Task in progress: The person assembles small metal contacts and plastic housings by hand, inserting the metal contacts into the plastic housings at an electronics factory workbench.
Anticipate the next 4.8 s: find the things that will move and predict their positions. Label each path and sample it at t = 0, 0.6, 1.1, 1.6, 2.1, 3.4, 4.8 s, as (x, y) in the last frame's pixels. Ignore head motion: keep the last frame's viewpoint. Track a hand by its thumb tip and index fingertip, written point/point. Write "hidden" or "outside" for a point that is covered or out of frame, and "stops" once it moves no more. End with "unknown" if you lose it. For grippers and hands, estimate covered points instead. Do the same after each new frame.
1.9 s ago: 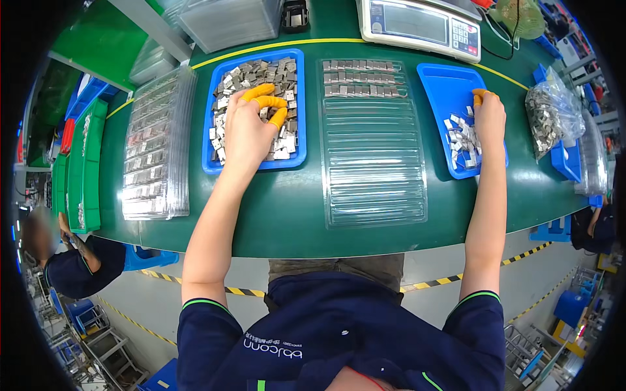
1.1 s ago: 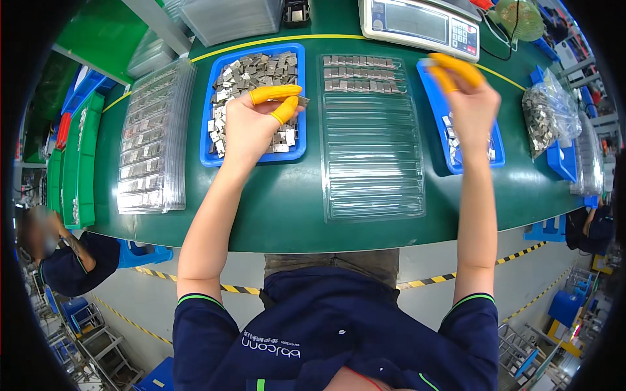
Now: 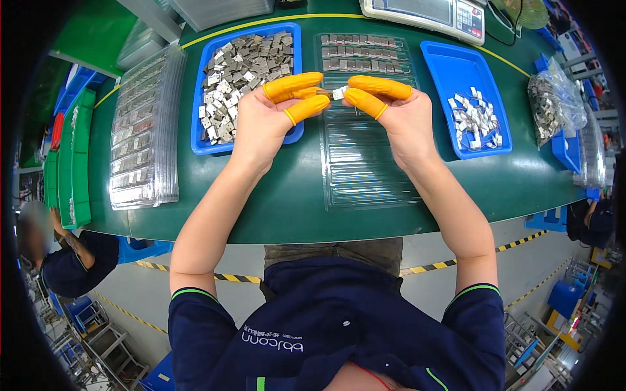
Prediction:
small metal shell: (325, 92) (330, 108) (336, 118) (332, 99) (329, 82) stops
white plastic insert with wires: (339, 93) (342, 108) hidden hidden hidden hidden hidden
white plastic insert with wires: hidden hidden hidden hidden hidden (466, 81) (343, 99)
left hand: (318, 100)/(315, 85) (318, 110)/(320, 96) (326, 123)/(331, 108) (260, 75)/(261, 58) (268, 83)/(274, 68) (280, 84)/(270, 76) (330, 115)/(330, 93)
right hand: (351, 98)/(350, 83) (345, 113)/(341, 93) (340, 128)/(333, 115) (344, 79)/(346, 68) (392, 50)/(393, 34) (466, 87)/(467, 76) (354, 104)/(350, 90)

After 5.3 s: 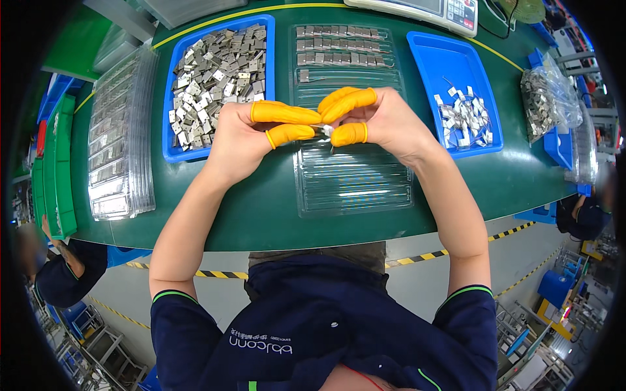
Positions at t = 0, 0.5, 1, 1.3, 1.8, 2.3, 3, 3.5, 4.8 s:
small metal shell: (319, 130) (321, 103) (317, 93) (315, 87) (311, 77) stops
small metal shell: hidden hidden hidden hidden hidden hidden (319, 105) (323, 108) (321, 76)
left hand: (301, 129)/(307, 113) (309, 119)/(312, 97) (346, 171)/(354, 143) (346, 172)/(353, 146) (251, 98)/(241, 84) (244, 82)/(235, 73) (311, 114)/(312, 97) (312, 118)/(313, 100) (236, 80)/(236, 65)
right hand: (328, 135)/(326, 123) (332, 110)/(331, 98) (331, 78)/(331, 70) (331, 82)/(329, 73) (448, 101)/(447, 81) (451, 85)/(456, 78) (341, 101)/(338, 84) (341, 114)/(338, 98) (397, 53)/(396, 36)

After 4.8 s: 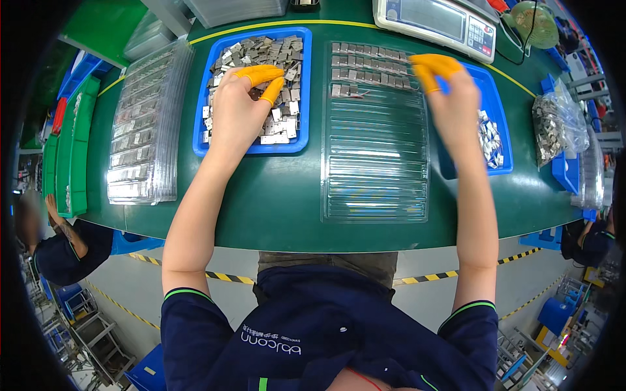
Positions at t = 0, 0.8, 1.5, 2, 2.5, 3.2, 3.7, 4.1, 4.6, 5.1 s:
small metal shell: hidden (305, 84) (330, 101) (339, 121) (342, 110) (361, 94) stops
white plastic insert with wires: hidden (465, 69) (341, 102) hidden hidden hidden hidden hidden hidden hidden
white plastic insert with wires: hidden hidden hidden hidden hidden hidden hidden hidden (453, 95) (348, 103)
left hand: (272, 86)/(273, 71) (296, 95)/(292, 81) (323, 113)/(320, 99) (331, 131)/(335, 116) (333, 123)/(335, 109) (370, 209)/(381, 154) (322, 125)/(329, 105) (280, 114)/(284, 96) (285, 111)/(289, 96) (324, 123)/(321, 104)
right hand: (422, 76)/(422, 60) (465, 79)/(471, 70) (360, 110)/(355, 93) (350, 126)/(347, 114) (356, 118)/(352, 102) (380, 100)/(374, 90) (462, 72)/(468, 59) (457, 104)/(454, 92) (460, 93)/(465, 83) (358, 112)/(358, 91)

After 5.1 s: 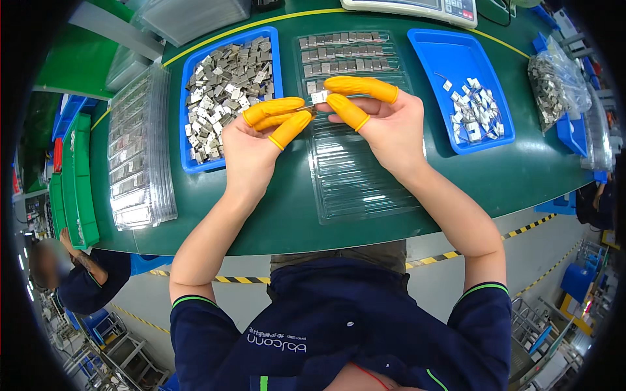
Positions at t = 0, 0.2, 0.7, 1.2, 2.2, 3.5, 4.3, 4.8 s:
small metal shell: (306, 108) (301, 106) (315, 115) (327, 136) (345, 81) stops
small metal shell: hidden hidden hidden hidden hidden (315, 106) (315, 108) (333, 129)
white plastic insert with wires: (319, 97) (322, 96) (326, 112) hidden hidden hidden hidden hidden
white plastic insert with wires: hidden hidden hidden hidden hidden (391, 48) (332, 99) (339, 126)
left hand: (300, 120)/(295, 101) (298, 119)/(292, 102) (306, 127)/(302, 110) (312, 139)/(312, 122) (245, 91)/(246, 74) (309, 119)/(312, 94) (307, 118)/(306, 99) (315, 134)/(318, 116)
right hand: (331, 104)/(328, 81) (336, 104)/(332, 84) (345, 114)/(336, 97) (336, 136)/(327, 123) (370, 79)/(377, 65) (405, 59)/(401, 47) (342, 108)/(337, 89) (340, 130)/(333, 111)

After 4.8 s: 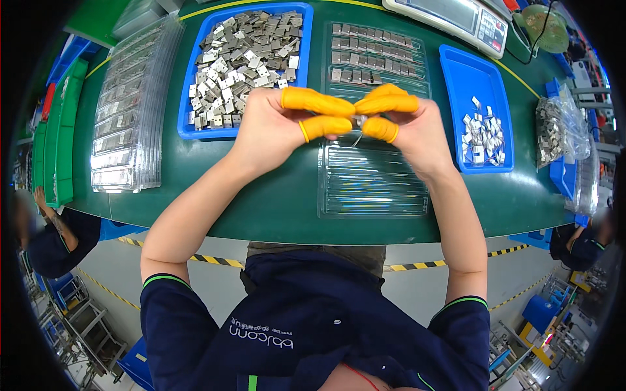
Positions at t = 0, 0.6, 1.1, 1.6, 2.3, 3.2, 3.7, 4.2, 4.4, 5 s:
small metal shell: (354, 121) (398, 75) (384, 79) stops
small metal shell: hidden hidden hidden hidden (294, 52) (335, 96) (341, 97) (344, 103) (343, 103) (352, 135)
white plastic insert with wires: hidden hidden hidden hidden (459, 86) (346, 96) (362, 90) (358, 100) (356, 101) hidden
left hand: (335, 122)/(341, 105) (299, 73)/(298, 53) (275, 70)/(276, 51) (280, 76)/(271, 60) (286, 57)/(292, 50) (330, 107)/(331, 89) (336, 108)/(336, 89) (337, 115)/(338, 96) (337, 117)/(338, 96) (339, 138)/(346, 120)
right hand: (362, 124)/(359, 103) (405, 87)/(410, 75) (417, 79)/(420, 68) (464, 100)/(467, 88) (464, 95)/(466, 85) (354, 112)/(350, 88) (371, 100)/(371, 81) (370, 108)/(368, 94) (370, 109)/(370, 94) (357, 141)/(352, 124)

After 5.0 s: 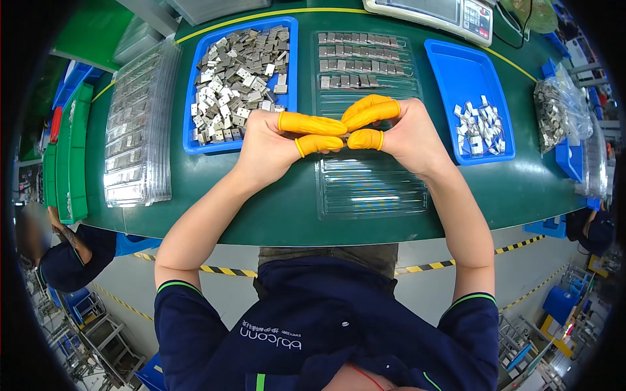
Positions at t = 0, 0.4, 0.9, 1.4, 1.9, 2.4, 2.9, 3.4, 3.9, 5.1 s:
small metal shell: (345, 139) (392, 76) (382, 83) (383, 82) (383, 82) (383, 82) (383, 82) (383, 82) (383, 82) hidden
small metal shell: hidden hidden hidden hidden hidden hidden (307, 76) (330, 100) (333, 106) (336, 114)
white plastic insert with wires: hidden hidden hidden hidden hidden (466, 91) (359, 80) (342, 102) (345, 106) hidden
left hand: (333, 142)/(339, 125) (327, 113)/(331, 95) (327, 126)/(334, 110) (295, 92)/(298, 74) (268, 85)/(253, 70) (269, 75)/(261, 64) (295, 79)/(294, 62) (321, 103)/(322, 88) (321, 109)/(322, 95) (321, 117)/(324, 123)
right hand: (350, 144)/(345, 128) (397, 88)/(400, 79) (393, 89)/(395, 79) (420, 75)/(425, 65) (461, 115)/(461, 98) (475, 93)/(472, 80) (379, 94)/(378, 73) (351, 111)/(352, 92) (352, 117)/(352, 98) (354, 122)/(355, 99)

